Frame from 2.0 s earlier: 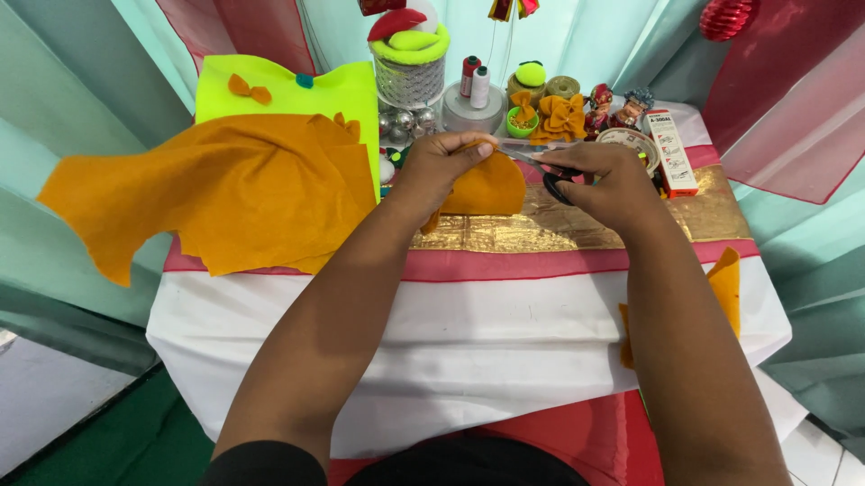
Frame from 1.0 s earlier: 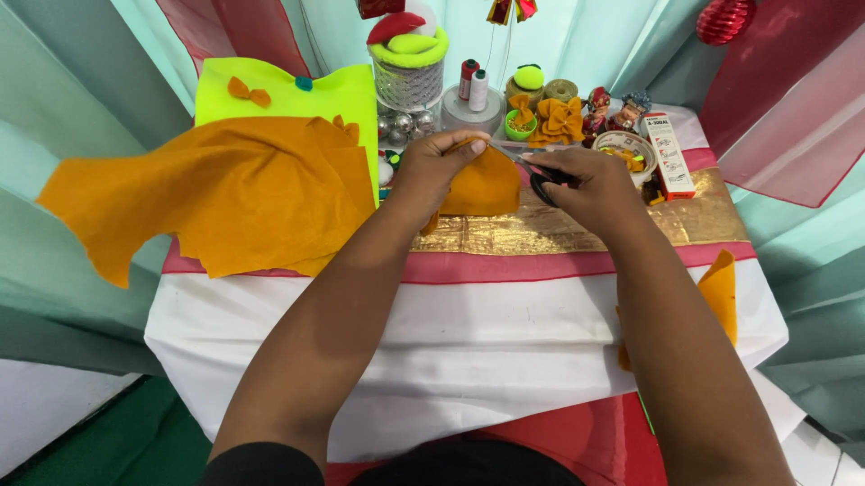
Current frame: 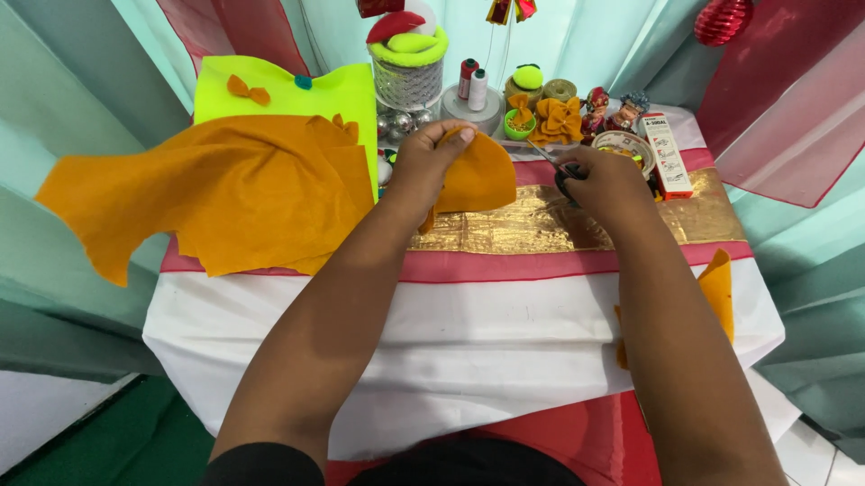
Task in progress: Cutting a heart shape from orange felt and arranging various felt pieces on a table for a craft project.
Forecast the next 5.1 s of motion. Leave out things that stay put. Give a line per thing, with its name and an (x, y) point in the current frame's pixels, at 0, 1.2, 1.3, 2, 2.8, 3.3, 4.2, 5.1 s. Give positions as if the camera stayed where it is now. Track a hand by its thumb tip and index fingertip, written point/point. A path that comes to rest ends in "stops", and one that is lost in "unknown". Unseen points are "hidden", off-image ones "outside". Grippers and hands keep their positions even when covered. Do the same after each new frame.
small folded orange felt piece: (474, 177) (459, 160) (457, 157) (382, 120) (471, 192) (469, 197) stops
black-handled scissors: (560, 169) (556, 196) stops
sewing needle with white thread: hidden (548, 99) (571, 93) (627, 95) (553, 115) (498, 152) (496, 157) (476, 156)
left hand: (468, 131)/(474, 123) (442, 107)/(444, 99) (436, 102)/(437, 95) (309, 58)/(317, 48) (479, 143)/(481, 137) (475, 144)/(479, 136) (475, 144)/(480, 137) (476, 155)/(479, 143)
right hand: (570, 183)/(556, 160) (552, 101)/(547, 99) (578, 96)/(574, 93) (637, 96)/(631, 98) (574, 105)/(565, 98) (515, 149)/(504, 148) (506, 156)/(496, 153) (489, 177)/(480, 163)

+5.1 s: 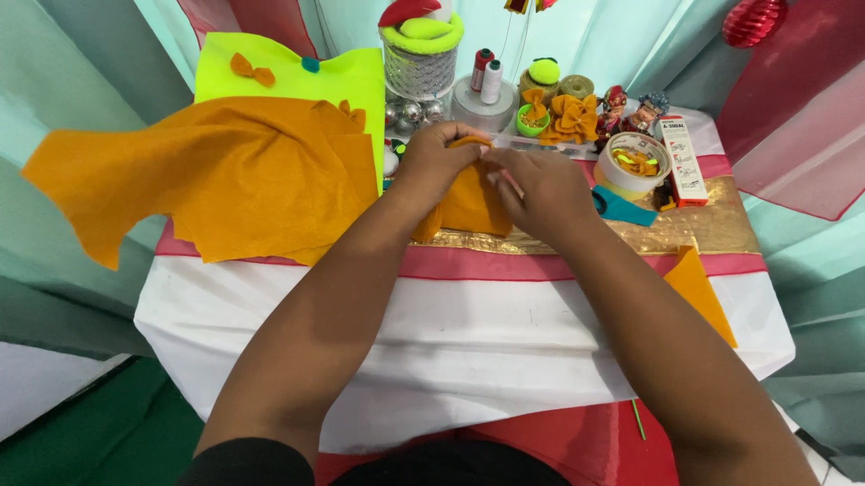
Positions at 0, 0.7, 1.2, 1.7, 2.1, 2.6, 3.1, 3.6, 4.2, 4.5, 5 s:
small folded orange felt piece: (472, 198) (482, 200) (490, 207) (491, 212) (490, 211) (488, 213) (483, 201) (480, 205) (485, 220) stops
sewing needle with white thread: (487, 153) (505, 160) (516, 154) (521, 162) (569, 137) (631, 115) (551, 141) (502, 170) (520, 155) (527, 157) (526, 172)
left hand: (486, 151)/(490, 139) (497, 153)/(499, 138) (508, 167)/(512, 150) (511, 174)/(515, 158) (508, 176)/(513, 156) (508, 174)/(513, 165) (488, 159)/(497, 143) (487, 160)/(496, 142) (503, 188)/(515, 162) (502, 185)/(523, 180) (501, 179)/(519, 166)
right hand: (498, 174)/(490, 159) (501, 162)/(523, 136) (513, 146)/(504, 153) (524, 157)/(522, 154) (613, 110)/(615, 105) (660, 100)/(654, 97) (552, 146)/(552, 135) (509, 179)/(502, 165) (529, 152)/(519, 138) (535, 155)/(524, 138) (529, 186)/(521, 184)

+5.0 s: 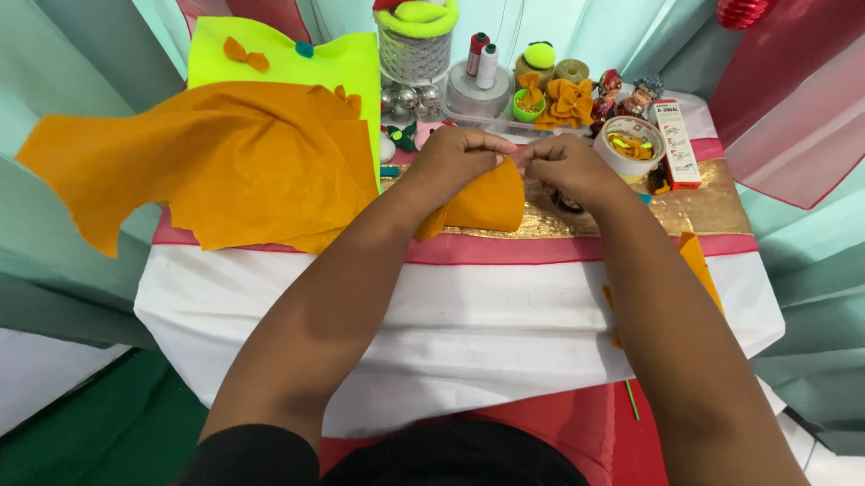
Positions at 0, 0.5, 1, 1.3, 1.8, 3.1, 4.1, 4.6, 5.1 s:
small folded orange felt piece: (485, 200) (491, 206) (492, 211) (492, 211) (491, 211) (490, 223) (489, 221) (484, 180) (484, 177)
sewing needle with white thread: (522, 157) (546, 138) (557, 116) (569, 103) (595, 101) (615, 95) (649, 84) (559, 116) (514, 129)
left hand: (497, 163)/(515, 150) (506, 170)/(526, 160) (510, 177)/(528, 168) (511, 173)/(530, 167) (509, 174)/(528, 166) (513, 197)/(530, 185) (511, 195)/(513, 187) (492, 135)/(492, 125) (494, 130)/(495, 121)
right hand: (525, 170)/(517, 168) (551, 126)/(549, 139) (571, 106)/(560, 110) (580, 98)/(573, 97) (600, 97)/(597, 98) (625, 92)/(615, 95) (661, 84)/(651, 85) (568, 109)/(549, 112) (529, 131)/(511, 104)

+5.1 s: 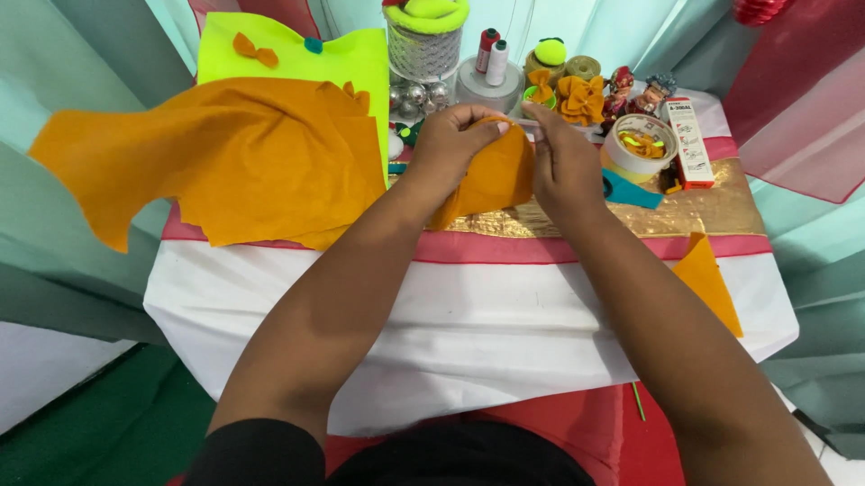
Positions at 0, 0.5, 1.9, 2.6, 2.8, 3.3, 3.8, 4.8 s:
small folded orange felt piece: (493, 174) (493, 172) (493, 181) (487, 184) (487, 183) (500, 188) (506, 196) (507, 198)
sewing needle with white thread: (526, 126) (526, 130) (522, 139) (512, 141) (513, 139) (527, 140) (565, 115) (565, 113)
left hand: (505, 127)/(506, 117) (509, 127)/(508, 117) (510, 136)/(513, 124) (505, 133)/(511, 128) (508, 127)/(510, 122) (518, 145)/(523, 143) (525, 156)/(528, 159) (520, 155)/(529, 154)
right hand: (541, 128)/(523, 101) (531, 129)/(529, 120) (529, 140)/(531, 140) (513, 147)/(527, 140) (513, 146)/(514, 134) (528, 138)/(540, 151) (573, 108)/(576, 112) (571, 105)/(572, 106)

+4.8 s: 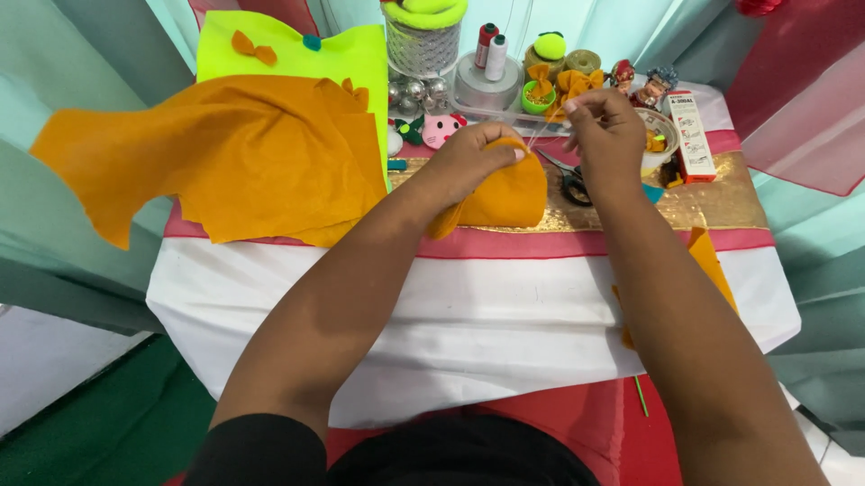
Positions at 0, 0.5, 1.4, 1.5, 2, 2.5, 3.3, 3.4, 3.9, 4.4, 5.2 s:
small folded orange felt piece: (506, 194) (515, 199) (508, 196) (509, 196) (513, 207) (511, 207) (508, 188) (506, 187) (508, 193) (506, 183) (511, 171)
sewing needle with white thread: (564, 109) (548, 145) (543, 130) (538, 134) (586, 104) (666, 68) (805, 160) (834, 180) (552, 157) (520, 164) (499, 195)
left hand: (518, 151)/(527, 151) (534, 166)/(539, 158) (524, 157)/(533, 150) (525, 160)/(534, 152) (532, 173)/(541, 172) (532, 171)/(541, 168) (512, 140)/(516, 133) (508, 140)/(516, 129) (532, 149)/(537, 139) (522, 141)/(530, 133) (506, 135)/(527, 116)
right hand: (569, 101)/(570, 102) (519, 136)/(517, 140) (551, 119)/(537, 132) (543, 130)/(532, 134) (595, 93)/(599, 97) (698, 65)/(691, 63) unknown

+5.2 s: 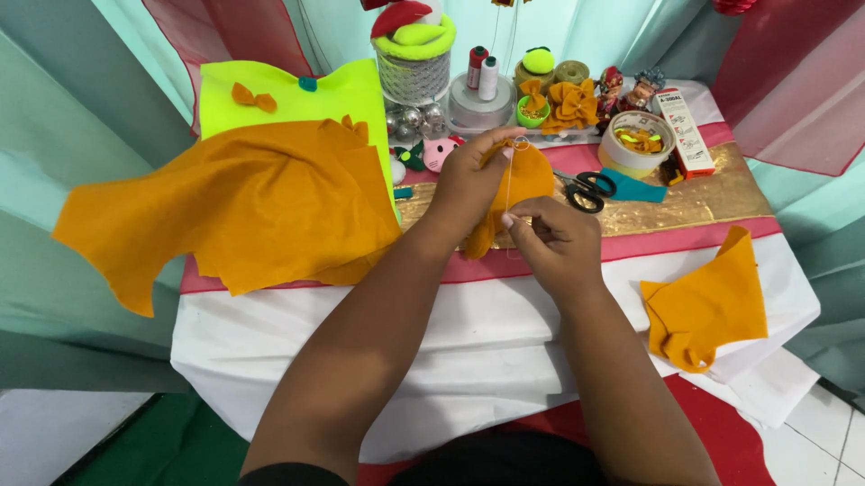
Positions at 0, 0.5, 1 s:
sewing needle with white thread: (508, 213) (504, 224) (500, 235)
right hand: (508, 213)/(507, 212) (501, 227)/(503, 226) (497, 239)/(499, 236)

